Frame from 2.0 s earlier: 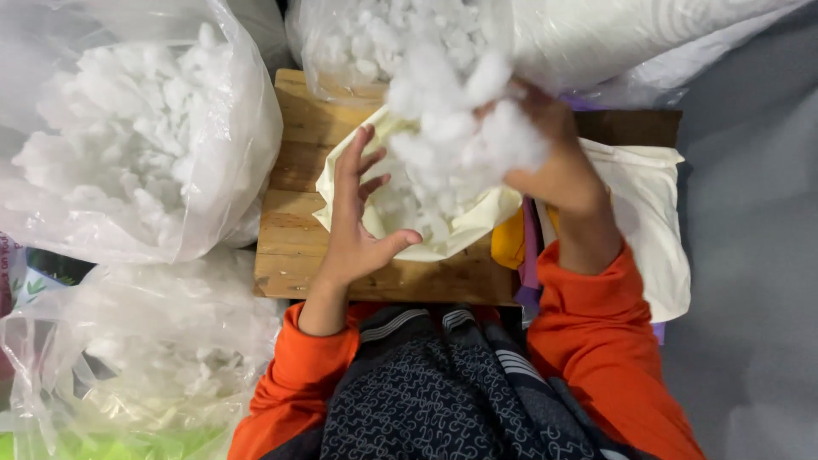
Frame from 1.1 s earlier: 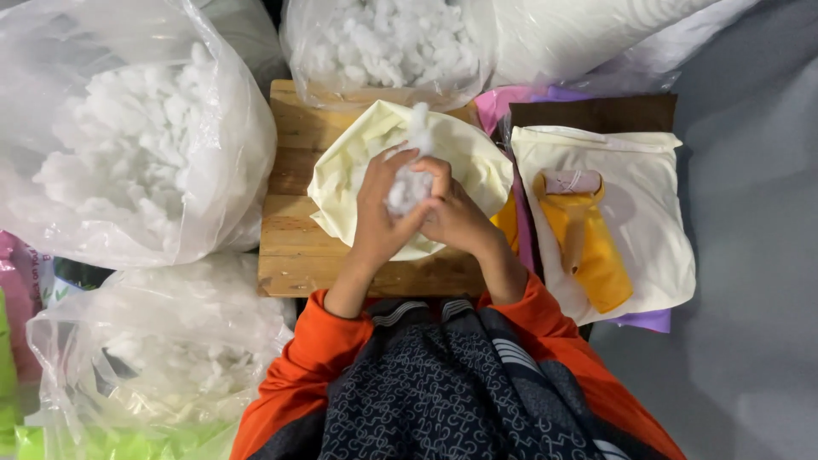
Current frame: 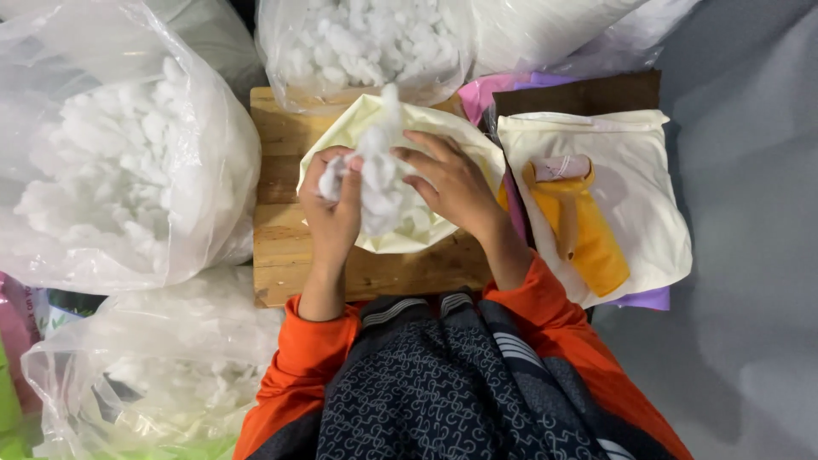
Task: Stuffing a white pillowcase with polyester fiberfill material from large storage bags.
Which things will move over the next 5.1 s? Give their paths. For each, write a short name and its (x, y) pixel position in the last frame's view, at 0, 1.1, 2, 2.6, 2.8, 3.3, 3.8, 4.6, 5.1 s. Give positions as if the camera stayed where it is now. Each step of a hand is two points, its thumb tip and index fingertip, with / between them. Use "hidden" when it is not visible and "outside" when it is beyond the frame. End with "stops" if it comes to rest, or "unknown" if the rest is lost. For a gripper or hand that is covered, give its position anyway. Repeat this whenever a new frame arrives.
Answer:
cream pillowcase: (400, 174) (407, 194) (404, 174) (404, 174) (404, 174) (404, 174) (404, 174) (404, 174) (391, 188)
clump of white fiberfill: (372, 172) (409, 192) (398, 187) (329, 176) (326, 174) (330, 167) (318, 168) (404, 190) (397, 193)
left hand: (354, 160)/(354, 155) (363, 193)/(367, 157) (374, 166)/(379, 162) (282, 155)/(292, 151) (303, 158)/(311, 154) (306, 156)/(319, 152) (274, 162)/(302, 159) (379, 161)/(395, 159) (350, 202)/(354, 194)
right hand: (405, 177)/(394, 152) (473, 183)/(460, 179) (420, 189)/(409, 184) (403, 199)/(389, 203) (393, 174)/(385, 173) (393, 177)/(379, 162) (447, 170)/(447, 171) (414, 186)/(399, 184) (447, 210)/(436, 203)

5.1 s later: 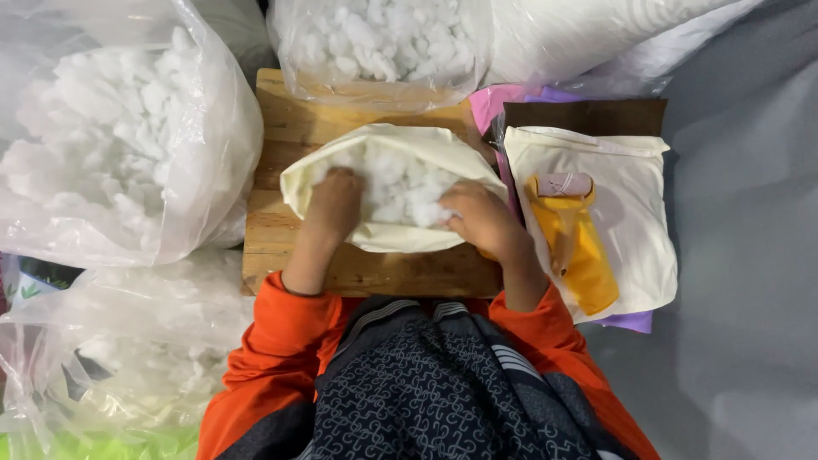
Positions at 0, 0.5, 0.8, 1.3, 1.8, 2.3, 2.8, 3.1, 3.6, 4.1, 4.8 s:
cream pillowcase: (394, 189) (392, 186) (395, 171) (395, 179) (396, 172) (396, 167) (392, 170) (393, 169) (398, 167) (394, 176) (391, 179)
left hand: (349, 199)/(354, 191) (349, 217)/(342, 206) (387, 170)/(391, 146) (418, 199)/(416, 169) (404, 184)/(396, 142) (365, 165)/(363, 161) (397, 167)/(388, 150) (380, 175)/(382, 141) (382, 205)/(377, 134) (377, 189)/(385, 161) (442, 216)/(457, 178)
right hand: (449, 217)/(439, 209) (449, 213)/(445, 196) (412, 188)/(393, 182) (433, 164)/(425, 164) (418, 184)/(409, 170) (436, 173)/(413, 177) (433, 219)/(420, 222) (418, 188)/(404, 167) (386, 203)/(374, 176) (406, 204)/(404, 201) (472, 182)/(482, 143)

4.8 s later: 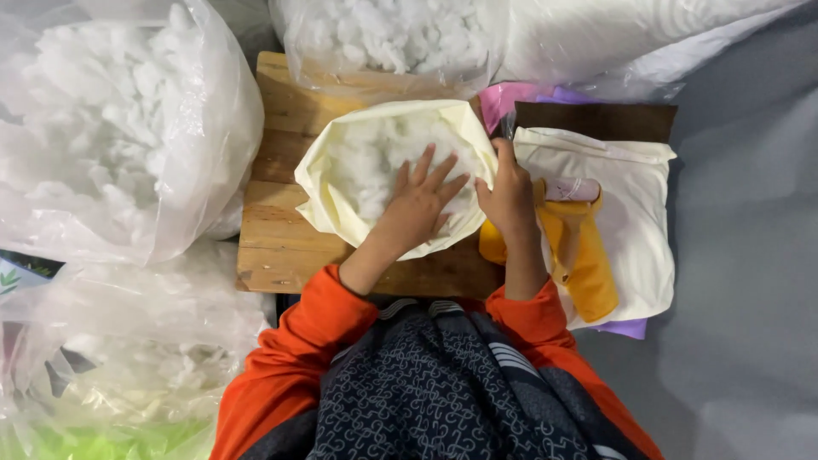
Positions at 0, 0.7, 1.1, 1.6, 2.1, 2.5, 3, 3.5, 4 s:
cream pillowcase: (396, 178) (419, 172) (415, 171) (430, 166) (421, 172) (407, 162) (397, 188) (412, 178) (409, 184)
left hand: (446, 217)/(464, 180) (391, 217)/(401, 180) (395, 193)/(403, 146) (354, 183)/(337, 140) (340, 190)/(325, 141) (373, 165)/(373, 156) (362, 244)/(364, 194) (306, 171)/(285, 163) (261, 164)/(297, 138)
right hand: (479, 184)/(492, 145) (431, 198)/(436, 158) (405, 192)/(406, 181) (377, 201)/(375, 176) (409, 174)/(399, 153) (436, 189)/(429, 158) (449, 210)/(436, 191) (527, 165)/(527, 178) (551, 145)/(522, 137)

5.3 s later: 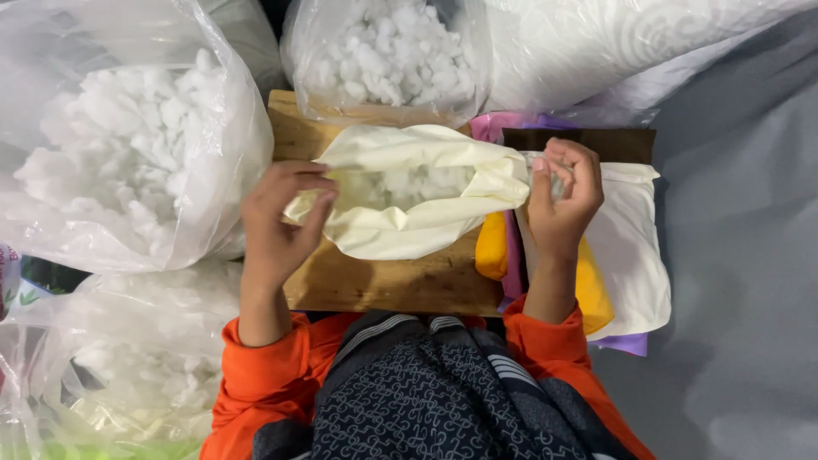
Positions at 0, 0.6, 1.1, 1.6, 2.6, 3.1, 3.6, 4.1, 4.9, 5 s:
cream pillowcase: (409, 190) (418, 190) (412, 188) (413, 205) (407, 192) (407, 192) (407, 192) (407, 192) (403, 207) (400, 209)
clump of white fiberfill: hidden hidden hidden hidden hidden (380, 96) (423, 29) (412, 157) (396, 208) (396, 212)
left hand: (339, 196)/(336, 185) (379, 171)/(368, 141) (340, 203)/(324, 145) (299, 206)/(278, 157) (331, 72)/(338, 43) (373, 105)/(373, 77) (433, 62)/(430, 3) (408, 174)/(402, 131) (365, 227)/(342, 218) (360, 232)/(339, 224)
right hand: (539, 159)/(552, 148) (440, 279)/(432, 250) (519, 167)/(528, 131) (562, 158)/(562, 140) (421, 94)/(423, 32) (386, 111)/(375, 78) (416, 53)/(422, 26) (423, 155)/(428, 135) (451, 189)/(445, 179) (482, 186)/(476, 177)

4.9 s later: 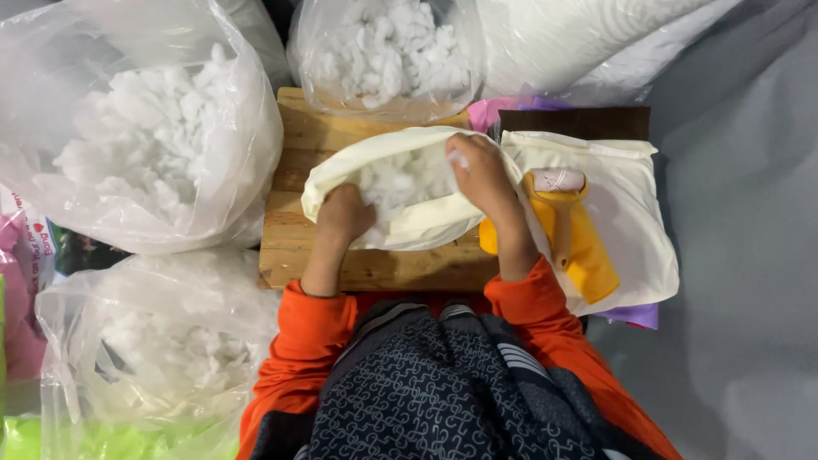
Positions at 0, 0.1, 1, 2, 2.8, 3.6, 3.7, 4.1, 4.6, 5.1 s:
clump of white fiberfill: (403, 187) (402, 188) (413, 185) (409, 170) (400, 176) (410, 172) (417, 181) (431, 141) (430, 157) (465, 149)
left hand: (374, 209)/(352, 203) (369, 213)/(349, 208) (409, 205)/(405, 183) (372, 175)/(376, 146) (395, 181)/(389, 161) (400, 189)/(400, 127) (401, 192)/(429, 151) (435, 193)/(410, 126) (397, 188)/(393, 187) (361, 185)/(363, 169)
right hand: (454, 162)/(446, 152) (482, 155)/(476, 145) (442, 207)/(428, 186) (453, 159)/(446, 165) (421, 165)/(414, 166) (405, 200)/(390, 174) (415, 194)/(407, 186) (428, 169)/(434, 166) (448, 169)/(455, 132) (477, 152)/(481, 143)

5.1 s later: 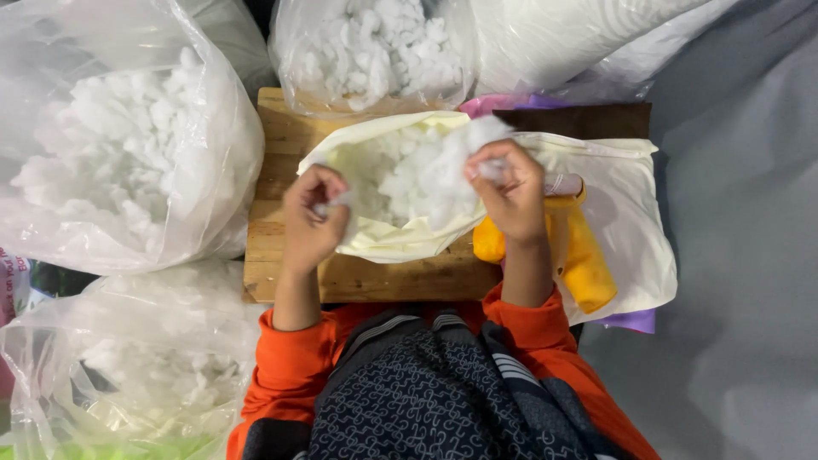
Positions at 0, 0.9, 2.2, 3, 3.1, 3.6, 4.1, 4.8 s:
cream pillowcase: (399, 187) (399, 187) (394, 195) (402, 180) (392, 179) (395, 205) (389, 229) (387, 210)
clump of white fiberfill: (454, 164) (410, 179) hidden hidden hidden hidden hidden hidden
left hand: (343, 203)/(345, 186) (415, 227)/(419, 163) (364, 224)/(371, 188) (279, 166)/(305, 143) (243, 167)/(258, 138) (264, 197)/(237, 150) (249, 200)/(267, 195) (279, 221)/(292, 190)
right hand: (466, 167)/(470, 157) (418, 213)/(408, 185) (504, 150)/(502, 136) (502, 149)/(496, 141) (541, 136)/(531, 129) (566, 161)/(568, 130) (519, 152)/(508, 166) (503, 151)/(504, 167)

